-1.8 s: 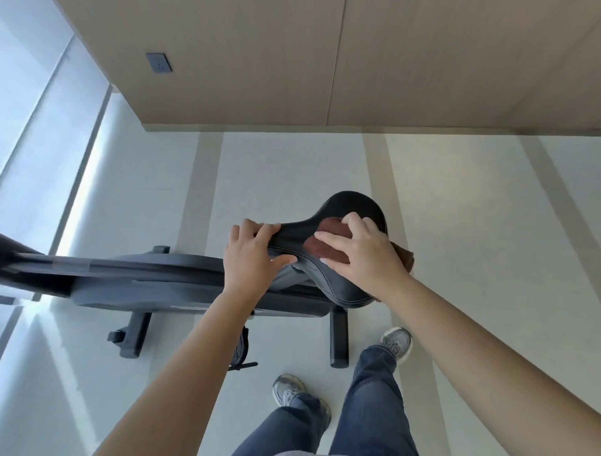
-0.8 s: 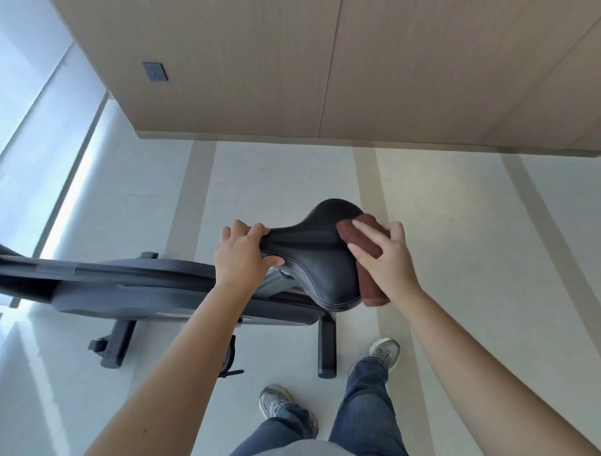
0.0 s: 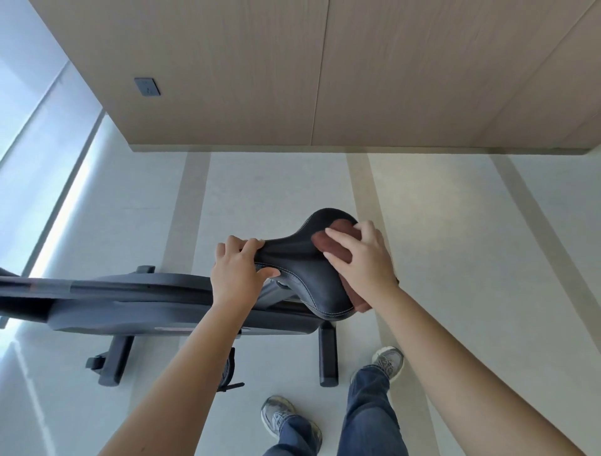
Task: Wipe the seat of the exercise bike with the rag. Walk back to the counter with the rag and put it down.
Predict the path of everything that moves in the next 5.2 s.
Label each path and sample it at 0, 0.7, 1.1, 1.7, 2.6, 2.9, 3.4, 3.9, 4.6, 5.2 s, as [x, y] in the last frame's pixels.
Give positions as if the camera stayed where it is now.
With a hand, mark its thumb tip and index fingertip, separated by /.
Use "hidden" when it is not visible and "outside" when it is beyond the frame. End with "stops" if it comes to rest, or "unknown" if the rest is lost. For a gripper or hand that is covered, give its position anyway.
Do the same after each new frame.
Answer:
brown rag: [347, 259] [343, 266] [365, 279] [540, 255] outside outside outside outside outside outside
left hand: [275, 268]/[259, 242] [276, 268]/[260, 239] [320, 257]/[308, 235] [494, 235]/[495, 210] outside outside outside outside outside outside
right hand: [327, 252]/[326, 231] [326, 272]/[338, 236] [350, 276]/[358, 239] [526, 241]/[550, 209] outside outside outside outside outside unknown

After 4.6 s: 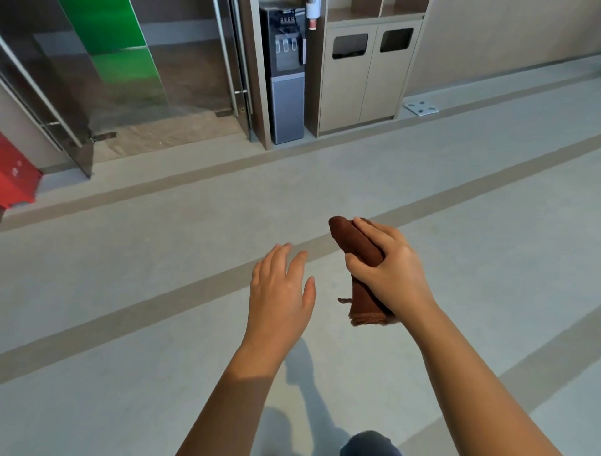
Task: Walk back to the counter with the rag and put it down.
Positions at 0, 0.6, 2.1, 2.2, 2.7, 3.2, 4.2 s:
brown rag: [364, 268] [398, 109] [337, 10] [336, 6] outside outside outside
left hand: [312, 274]/[303, 246] [368, 119]/[362, 106] [321, 15]/[317, 10] [319, 14]/[315, 10] outside outside outside
right hand: [347, 252]/[353, 215] [389, 100]/[395, 80] [332, 6]/outside [331, 2]/outside outside outside outside

